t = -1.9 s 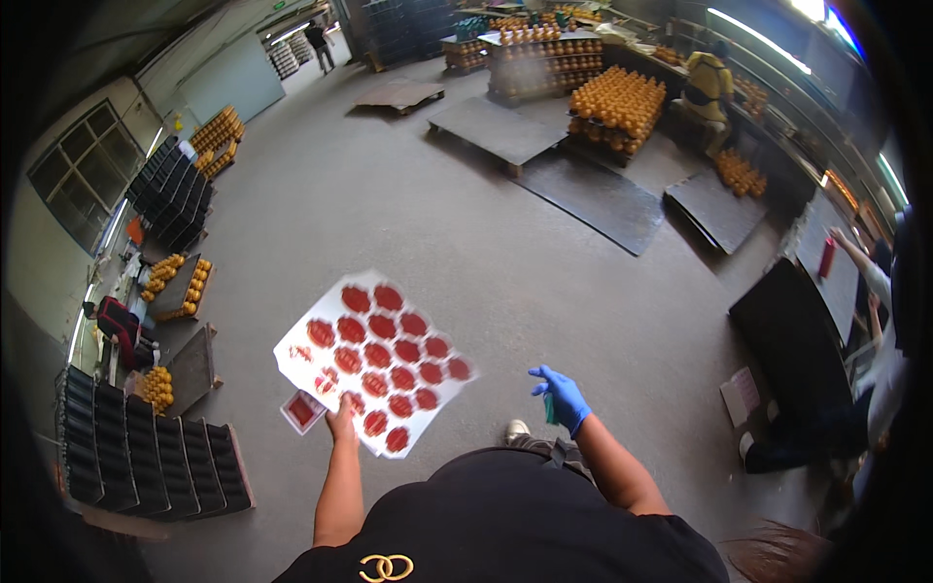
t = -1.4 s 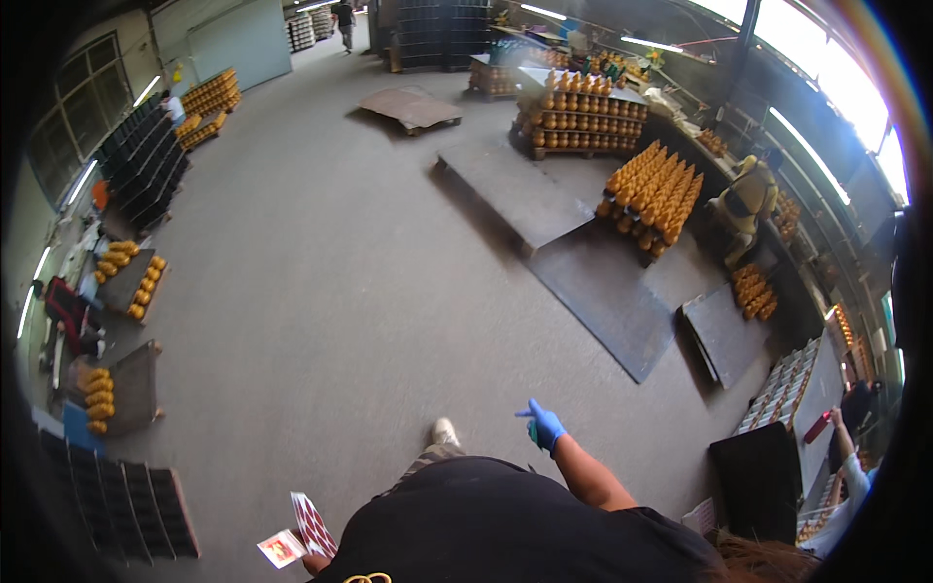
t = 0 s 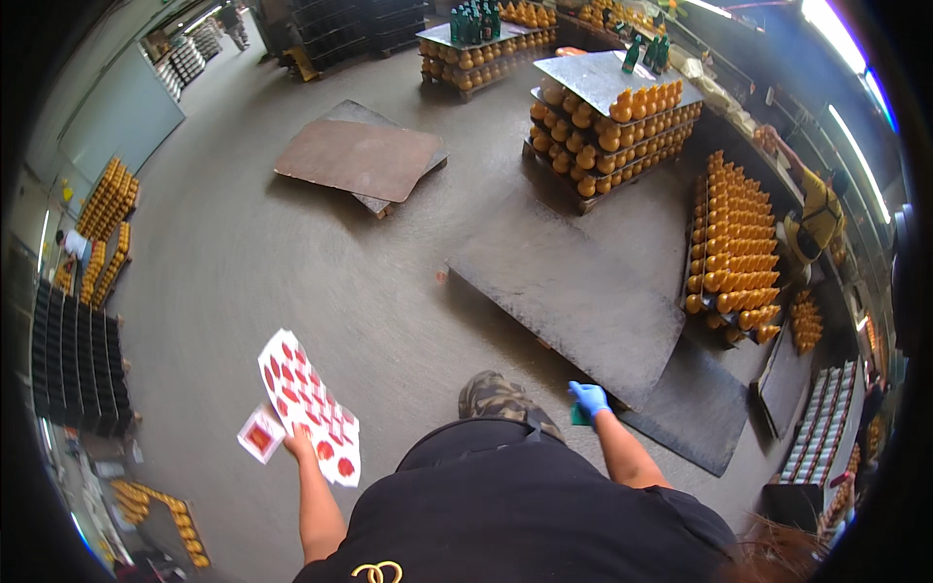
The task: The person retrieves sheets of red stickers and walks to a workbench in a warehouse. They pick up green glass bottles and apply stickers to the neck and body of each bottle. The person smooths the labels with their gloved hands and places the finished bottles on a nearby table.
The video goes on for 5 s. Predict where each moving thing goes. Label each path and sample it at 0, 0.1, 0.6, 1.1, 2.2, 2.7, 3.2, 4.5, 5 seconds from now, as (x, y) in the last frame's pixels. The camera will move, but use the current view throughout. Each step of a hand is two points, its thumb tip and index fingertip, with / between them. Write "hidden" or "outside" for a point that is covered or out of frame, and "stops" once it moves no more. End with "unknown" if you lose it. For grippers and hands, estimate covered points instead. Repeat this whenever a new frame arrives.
sheet of red oval stickers: (309, 405) (299, 311) (339, 134) (424, 38) (578, 46) (585, 43) (602, 38) (602, 7) hidden
sheet of red square labels: (261, 434) (242, 353) (285, 153) (375, 44) (566, 29) (597, 93) (600, 96) (608, 12) (669, 36)
green squeegee: (579, 415) (588, 414) (479, 192) (461, 62) (567, 71) (573, 95) hidden (603, 16) (667, 42)
left hand: (295, 423)/(291, 420) (281, 337)/(279, 332) (306, 149)/(310, 150) (392, 53)/(395, 52) (566, 45)/(567, 49) (579, 36)/(580, 41) (607, 40)/(601, 41) (603, 10)/(606, 15) (591, 14)/(593, 17)
right hand: (571, 382)/(569, 391) (585, 384)/(586, 397) (468, 160)/(467, 173) (456, 42)/(447, 48) (585, 70)/(581, 73) (592, 98)/(592, 100) (587, 94)/(588, 98) (609, 15)/(611, 20) (676, 37)/(679, 41)

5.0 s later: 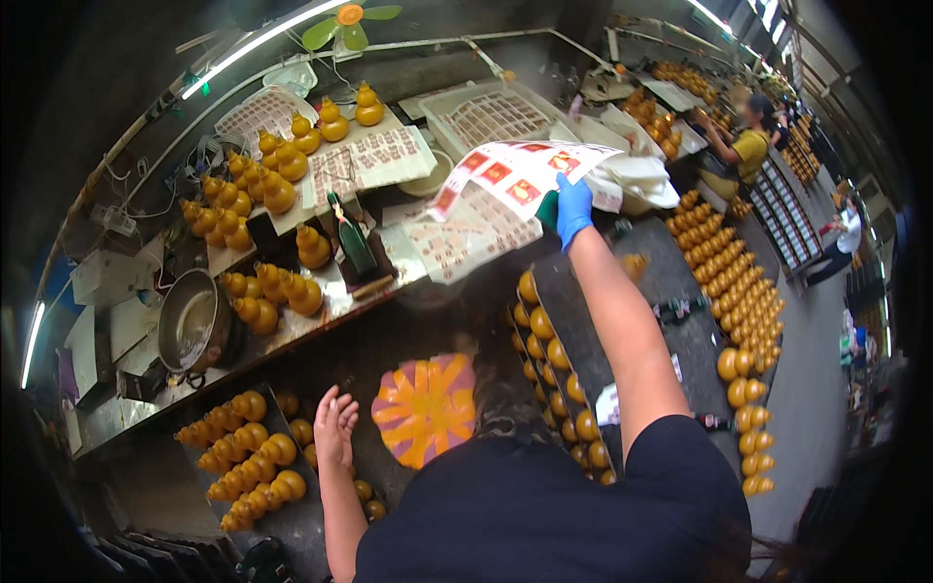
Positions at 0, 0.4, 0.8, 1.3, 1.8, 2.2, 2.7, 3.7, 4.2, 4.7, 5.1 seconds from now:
sheet of red square labels: (518, 175) (494, 113) (493, 115) (477, 125) (484, 121) stops
green squeegee: (547, 210) (502, 141) (498, 146) (495, 159) (449, 188) (422, 250) (410, 261) hidden hidden (357, 369) (348, 380)
green glass bottle: (353, 242) (353, 242) (353, 242) (353, 242) (353, 242) (353, 242) (349, 247) (340, 234) (310, 322) (305, 544) (297, 540)
left hand: (333, 402)/(335, 389) (370, 330)/(370, 327) (389, 313)/(388, 314) (398, 302)/(393, 306) (405, 290)/(404, 291) (352, 277)/(341, 269) (374, 282)/(336, 259) (357, 255)/(340, 246) (347, 333)/(306, 326) (307, 523)/(307, 546) (306, 519)/(305, 543)
right hand: (558, 173)/(562, 171) (515, 118)/(518, 121) (497, 119)/(510, 131) (491, 135)/(495, 139) (436, 156)/(433, 171) (396, 228)/(395, 239) (378, 229)/(367, 255) (372, 233)/(369, 231) (338, 330)/(313, 303) (320, 367)/(304, 362) (314, 381)/(299, 377)

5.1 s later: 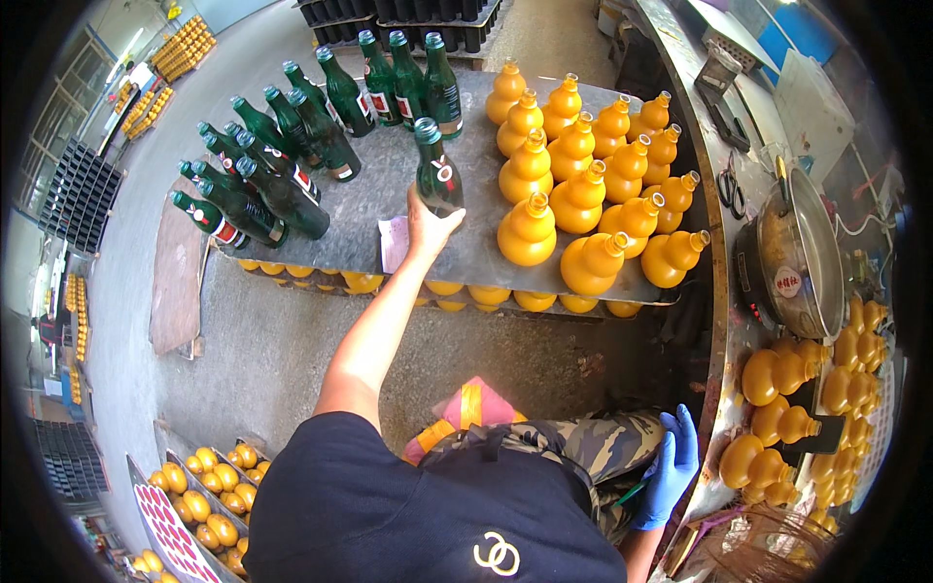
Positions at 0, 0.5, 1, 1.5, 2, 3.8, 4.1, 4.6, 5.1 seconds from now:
green squeegee: (631, 493) (621, 513) (610, 524) hidden hidden outside outside outside outside
green glass bottle: (443, 90) (443, 90) (464, 80) (608, 69) (730, 566) (739, 552) stops
left hand: (462, 214)/(426, 181) (433, 35)/(422, 20) (436, 42)/(449, 32) outside unknown
right hand: (667, 438)/(684, 411) (672, 463)/(682, 446) (660, 477)/(673, 462) (665, 458)/(701, 426) outside/(729, 561) outside outside outside unknown

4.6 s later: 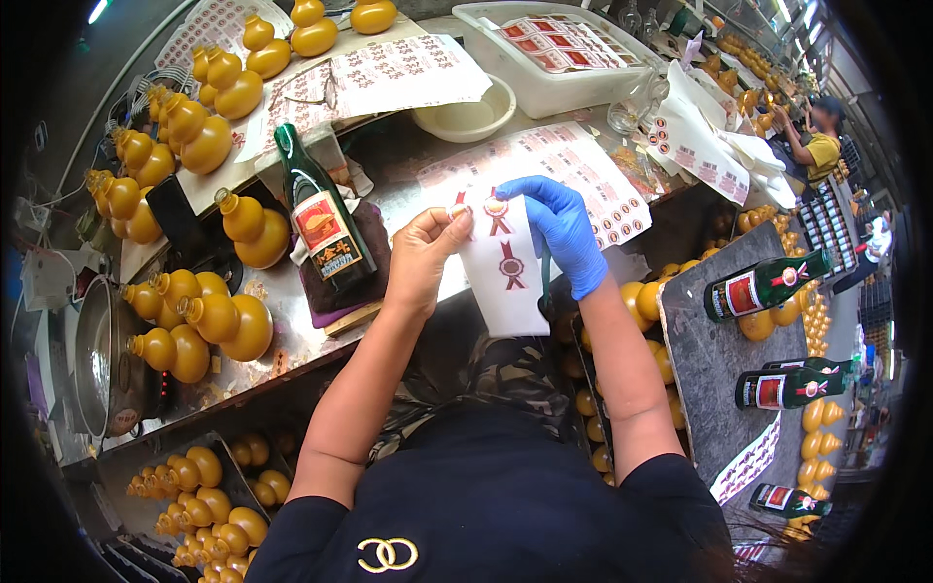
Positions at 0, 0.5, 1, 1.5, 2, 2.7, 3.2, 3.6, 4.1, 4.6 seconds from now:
green squeegee: (545, 284) (559, 228) (534, 323) (574, 461) (537, 443) (527, 390) (510, 314) (527, 351) (554, 415) (522, 473)
strip of ribbon decals: (503, 255) (498, 166) stops
red ribbon neck decal: (459, 204) (391, 222) (423, 288) (457, 357) (438, 382) (303, 374) (306, 374) (312, 375) (222, 482) (199, 275)
eyeglasses: (311, 90) (311, 90) (311, 90) (311, 90) (311, 90) (308, 88) (375, 276) (495, 426) (413, 572) hidden
left hand: (463, 218)/(470, 220) (388, 246)/(394, 222) (270, 326)/(271, 312) (442, 354)/(445, 347) (432, 393)/(436, 393) (305, 391)/(308, 382) (247, 351)/(255, 335) (222, 496)/(244, 489) outside (212, 320)/(212, 299)
right hand: (526, 206)/(506, 196) (551, 148)/(562, 94) (517, 250)/(512, 226) (583, 390)/(582, 389) (523, 376)/(519, 378) (322, 100)/(324, 102) (455, 221)/(454, 208) (610, 364)/(616, 339) (592, 420)/(605, 404) (445, 319)/(431, 261)

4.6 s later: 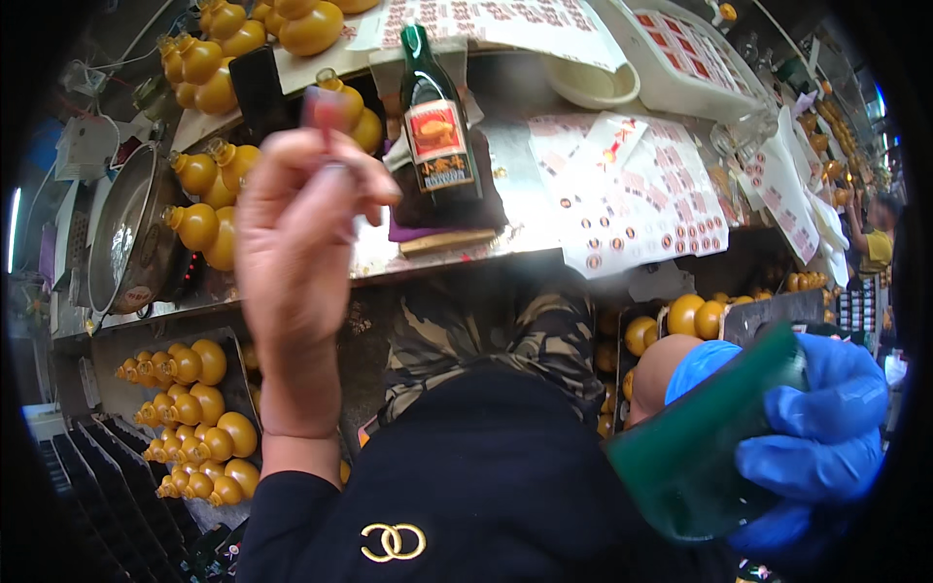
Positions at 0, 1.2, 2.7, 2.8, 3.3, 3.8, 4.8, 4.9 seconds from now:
green squeegee: (703, 437) (536, 151) (505, 130) (505, 129) (503, 126) (492, 126) (527, 129) (509, 120)
red ribbon neck decal: (327, 117) (452, 48) (412, 55) stops
left hand: (323, 179)/(332, 153) (399, 94)/(382, 78) (421, 74)/(421, 78) (421, 74)/(421, 78) (419, 72)/(419, 78) (410, 59)/(422, 76) (416, 63)/(425, 76) (415, 73)/(422, 80)
right hand: (666, 256)/(663, 192) (465, 81)/(462, 89) (463, 94)/(421, 62) (461, 93)/(420, 62) (456, 89)/(418, 58) (455, 80)/(424, 48) (543, 80)/(500, 91) (531, 78)/(500, 85)

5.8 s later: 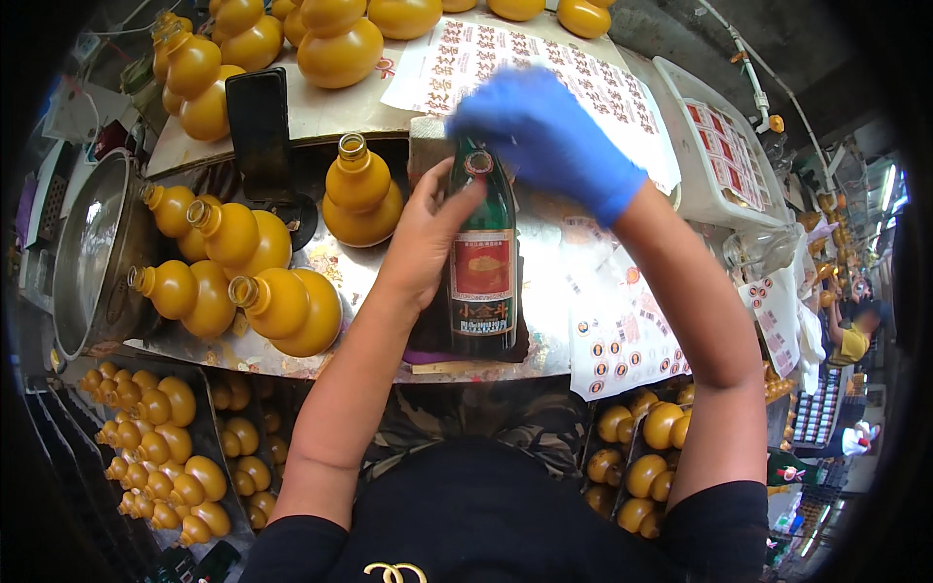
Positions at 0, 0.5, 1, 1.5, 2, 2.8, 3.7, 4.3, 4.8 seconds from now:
green squeegee: (469, 143) (477, 177) (512, 119) (468, 111) (483, 215) (589, 408) hidden hidden hidden
green glass bottle: (481, 240) (483, 240) (483, 239) (480, 240) (484, 238) (587, 393) (752, 559) hidden hidden
left hand: (468, 187)/(466, 167) (417, 168)/(466, 166) (477, 176)/(471, 164) (480, 181)/(470, 166) (422, 158)/(469, 162) (489, 293)/(504, 232) (533, 425)/(547, 363) (434, 465)/(436, 418) (328, 546)/(308, 518)
right hand: (481, 139)/(467, 127) (507, 184)/(500, 167) (516, 128)/(521, 110) (479, 113)/(471, 86) (503, 222)/(486, 211) (611, 356)/(623, 313) (775, 555)/(770, 554) (649, 465)/(644, 455) (754, 383)/(741, 352)

